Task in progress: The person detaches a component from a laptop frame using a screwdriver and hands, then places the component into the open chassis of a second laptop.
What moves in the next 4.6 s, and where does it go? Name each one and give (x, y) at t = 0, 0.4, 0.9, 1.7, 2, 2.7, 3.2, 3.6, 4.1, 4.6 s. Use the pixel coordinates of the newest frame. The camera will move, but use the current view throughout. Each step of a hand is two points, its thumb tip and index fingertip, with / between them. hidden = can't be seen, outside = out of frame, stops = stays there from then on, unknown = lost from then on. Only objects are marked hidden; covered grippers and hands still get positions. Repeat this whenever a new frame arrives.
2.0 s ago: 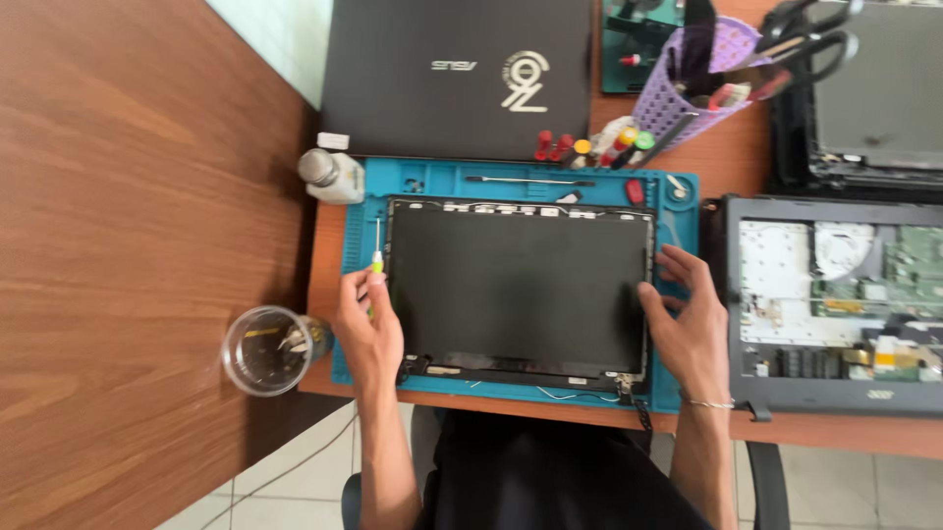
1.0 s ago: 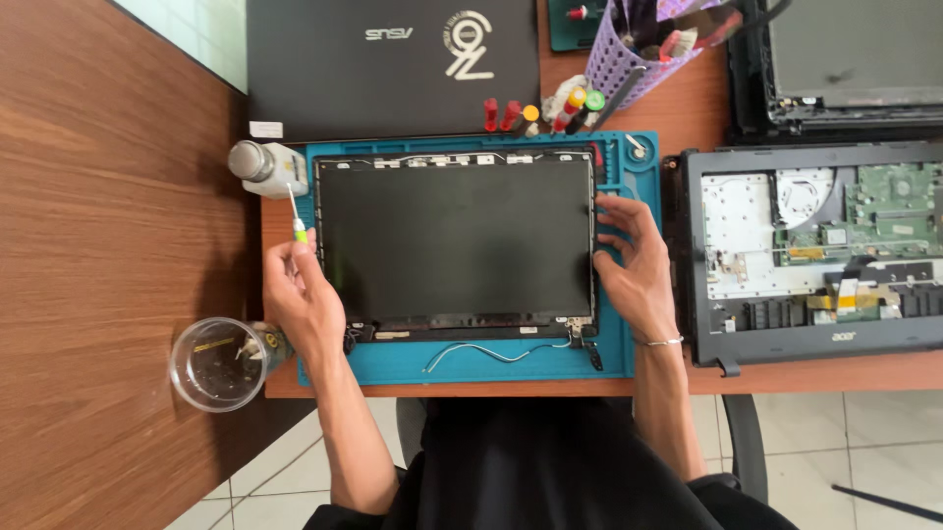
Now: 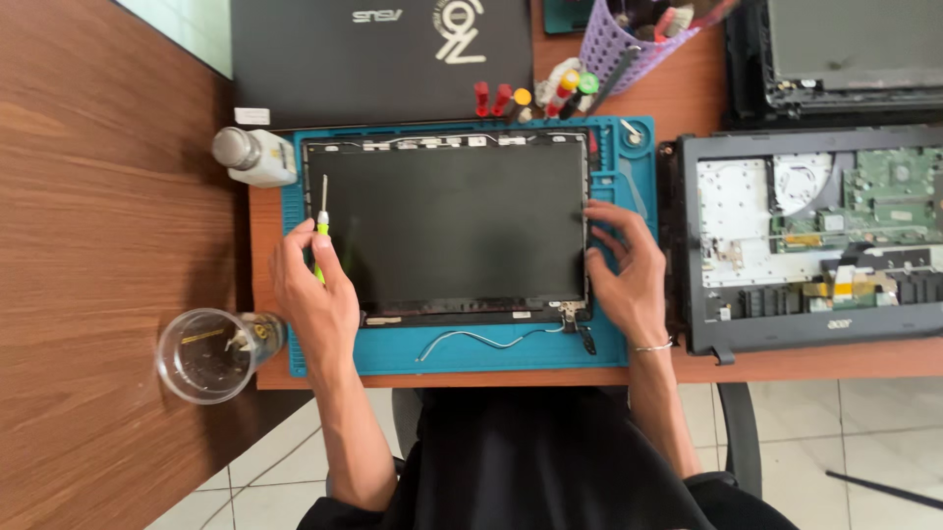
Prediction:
lime green screwdriver: (323, 227) (475, 299) (549, 321) (574, 323) hidden hidden hidden hidden hidden hidden
left hand: (319, 235)/(319, 236) (469, 307)/(462, 297) (554, 325)/(534, 321) (569, 324)/(564, 320) (578, 322)/(590, 311) (585, 316)/(587, 305) (574, 328)/(589, 305) (584, 320)/(586, 313) (581, 321)/(587, 310) (575, 329)/(588, 310)
right hand: (594, 250)/(590, 212) (586, 296)/(582, 267) (591, 316)/(584, 289) (599, 314)/(594, 288) (603, 313)/(597, 295) stops

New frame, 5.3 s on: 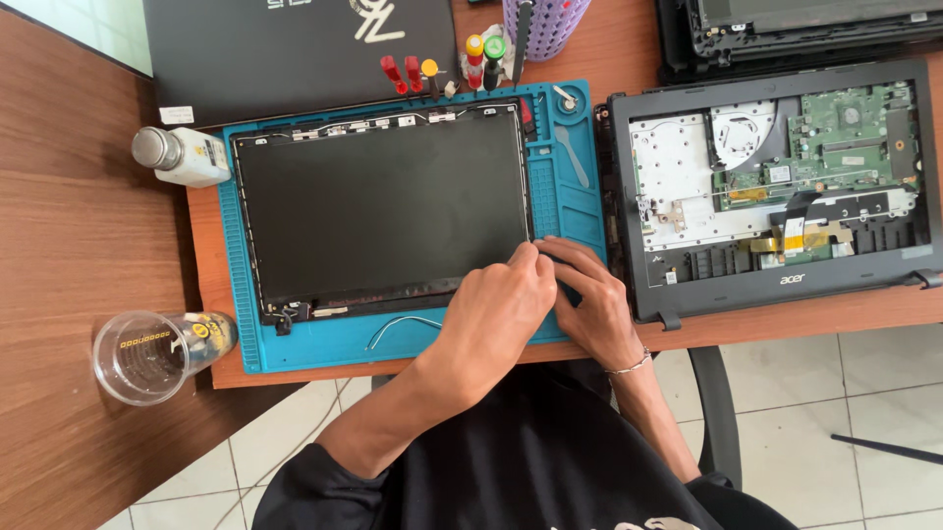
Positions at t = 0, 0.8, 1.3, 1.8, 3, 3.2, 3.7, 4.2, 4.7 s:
lime green screwdriver: hidden hidden hidden hidden hidden hidden (504, 285) (319, 270) (280, 276)
left hand: (524, 286)/(522, 276) (514, 291)/(515, 286) (512, 293)/(513, 286) (510, 299)/(508, 290) (500, 297)/(505, 274) (511, 280)/(505, 277) (502, 283)/(485, 285) (309, 274)/(301, 279) (269, 284)/(276, 283)
right hand: (554, 283)/(539, 258) (553, 283)/(539, 258) (555, 282)/(538, 257) (550, 281)/(537, 256) (547, 276)/(537, 256) (547, 277)/(537, 257) (547, 277)/(535, 251) (540, 258)/(552, 204) (531, 247)/(545, 194)

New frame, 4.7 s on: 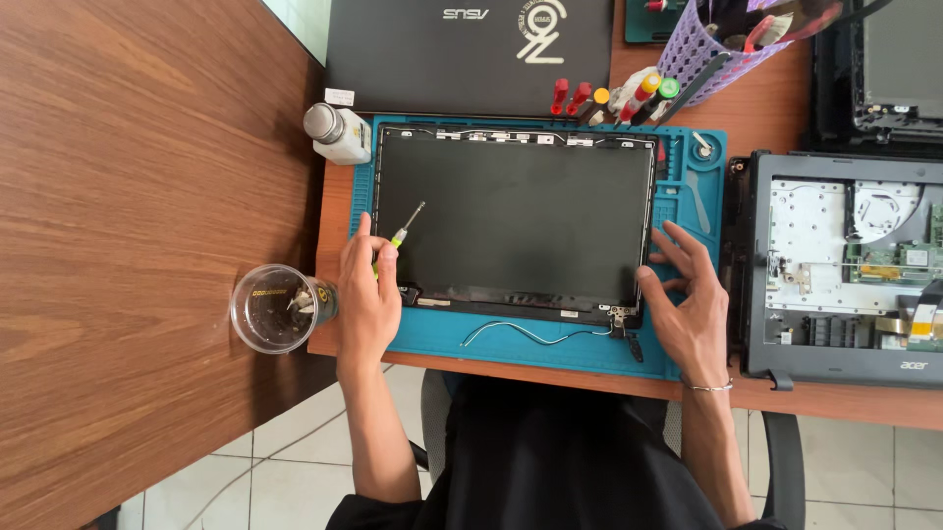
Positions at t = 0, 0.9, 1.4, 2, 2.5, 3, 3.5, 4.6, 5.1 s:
laptop screen assembly: (513, 224) (517, 237) (529, 255) (523, 241) (523, 241) (523, 241) (523, 241) (527, 249) (525, 233)
lime green screwdriver: (396, 240) (385, 231) (397, 253) (396, 219) (382, 150) (372, 145) (381, 186) (378, 227) (372, 211)
left hand: (388, 245)/(389, 246) (380, 239)/(380, 228) (393, 262)/(395, 257) (396, 226)/(384, 230) (380, 158)/(372, 162) (371, 151)/(361, 159) (376, 192)/(375, 201) (372, 232)/(384, 224) (366, 216)/(381, 218)
right hand: (642, 270)/(669, 223) (653, 283)/(673, 251) (667, 290)/(684, 269) (528, 232)/(536, 192) (417, 137)/(401, 122) (418, 117)/(401, 108) (528, 175)/(538, 148) (658, 251)/(684, 215) (664, 251)/(689, 209)

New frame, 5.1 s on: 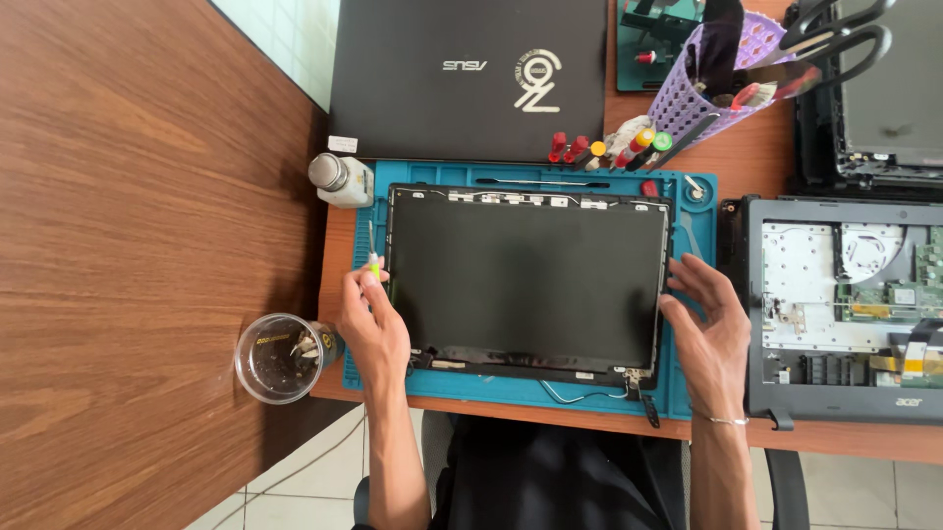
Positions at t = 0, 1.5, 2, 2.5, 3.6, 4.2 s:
lime green screwdriver: (374, 266) (558, 357) (615, 379) hidden hidden hidden
left hand: (369, 273)/(383, 272) (561, 361)/(549, 353) (624, 383)/(611, 376) (644, 382)/(650, 375) (639, 389)/(633, 393) (631, 402)/(641, 402)
right hand: (663, 301)/(685, 259) (654, 350)/(655, 315) (651, 365)/(653, 335) (650, 371)/(654, 340) (658, 371)/(658, 337) (660, 379)/(662, 336)

